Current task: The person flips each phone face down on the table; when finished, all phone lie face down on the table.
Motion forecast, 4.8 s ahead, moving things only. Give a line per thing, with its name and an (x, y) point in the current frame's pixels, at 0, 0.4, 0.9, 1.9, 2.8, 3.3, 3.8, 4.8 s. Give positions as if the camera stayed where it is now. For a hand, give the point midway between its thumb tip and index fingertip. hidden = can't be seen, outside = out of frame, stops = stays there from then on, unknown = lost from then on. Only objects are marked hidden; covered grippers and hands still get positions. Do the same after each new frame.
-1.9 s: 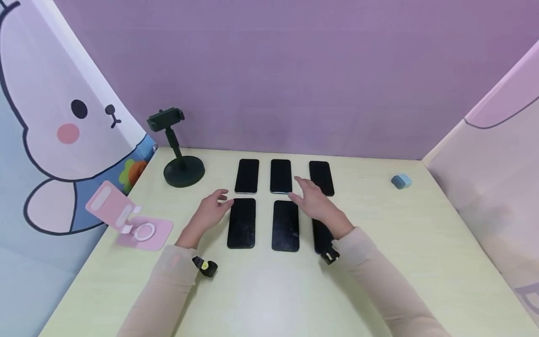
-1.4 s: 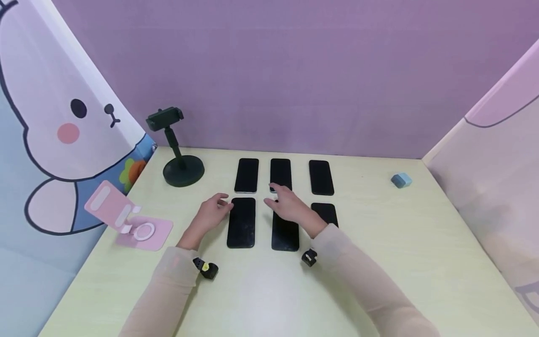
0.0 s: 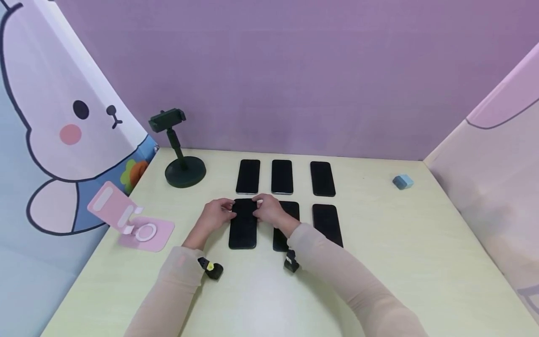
left hand: (233, 210) (233, 209) (237, 209) (246, 198) (240, 196) (238, 193) (233, 202) (242, 203)
right hand: (251, 207) (251, 206) (250, 201) (250, 196) (246, 199) (244, 205) (247, 206) (254, 206)

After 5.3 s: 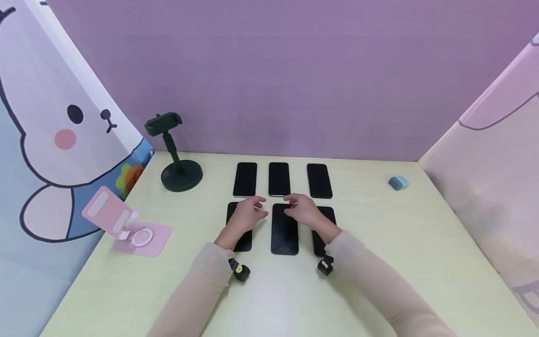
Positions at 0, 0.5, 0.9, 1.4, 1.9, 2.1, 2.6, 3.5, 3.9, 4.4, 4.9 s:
left hand: (265, 206) (274, 212) (275, 214) (275, 214) (275, 213) (276, 213) (283, 209) (281, 201) (280, 199) (274, 203) (271, 208)
right hand: (282, 205) (293, 212) (291, 213) (292, 213) (291, 210) (291, 206) (289, 201) (285, 201) (283, 206) (282, 211) (284, 212)

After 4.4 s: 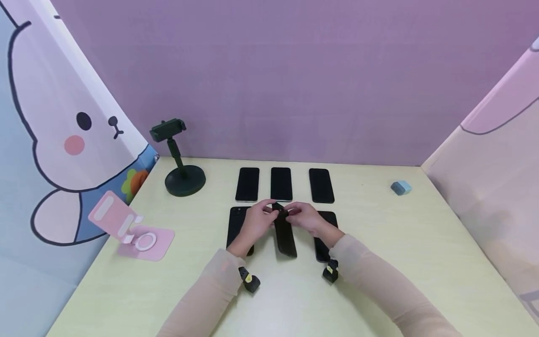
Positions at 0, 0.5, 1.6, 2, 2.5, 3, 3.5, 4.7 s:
left hand: (275, 207) (273, 212) (276, 212) (301, 214) (315, 219) (315, 219) (315, 220) (325, 217)
right hand: (284, 215) (285, 216) (293, 214) (325, 215) (334, 223) (331, 222) (331, 222) (333, 208)

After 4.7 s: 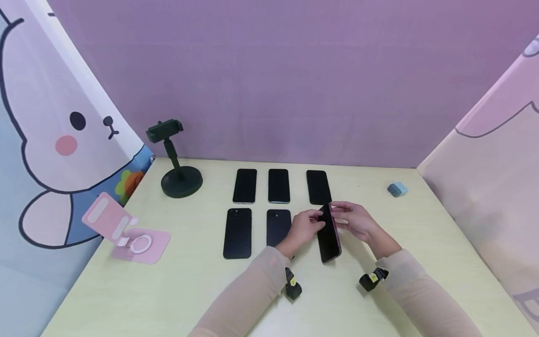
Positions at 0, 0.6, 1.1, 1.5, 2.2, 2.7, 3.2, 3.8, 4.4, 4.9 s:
left hand: (323, 219) (323, 213) (320, 212) (318, 206) (313, 214) (311, 217) (310, 219) (311, 198) stops
right hand: (331, 209) (328, 209) (324, 210) (321, 215) (322, 219) (324, 221) (325, 221) (329, 197) stops

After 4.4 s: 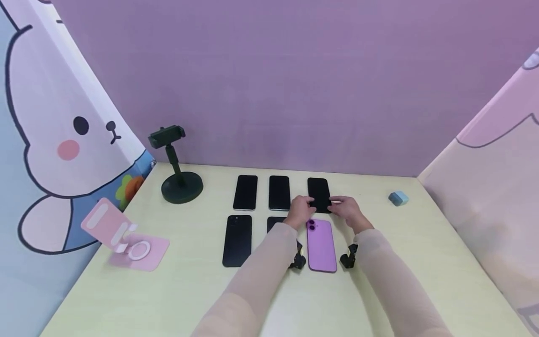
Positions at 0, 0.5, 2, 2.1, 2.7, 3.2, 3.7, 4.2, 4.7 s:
left hand: (315, 204) (313, 204) (322, 194) (321, 193) (321, 193) (318, 191) (312, 194) (309, 201) (308, 203)
right hand: (328, 204) (328, 203) (327, 192) (326, 192) (325, 192) (320, 196) (319, 202) stops

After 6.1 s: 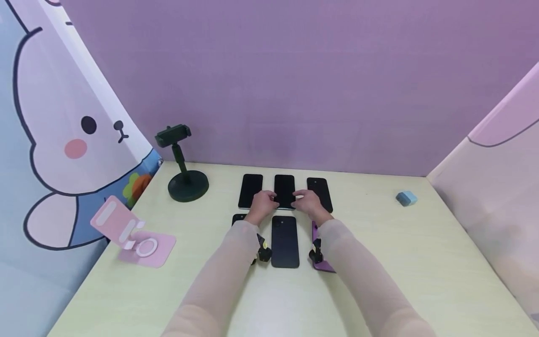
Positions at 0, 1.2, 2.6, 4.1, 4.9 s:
left hand: (276, 200) (277, 200) (284, 189) (277, 192) (275, 198)
right hand: (292, 200) (291, 195) (288, 189) (286, 199) (286, 200)

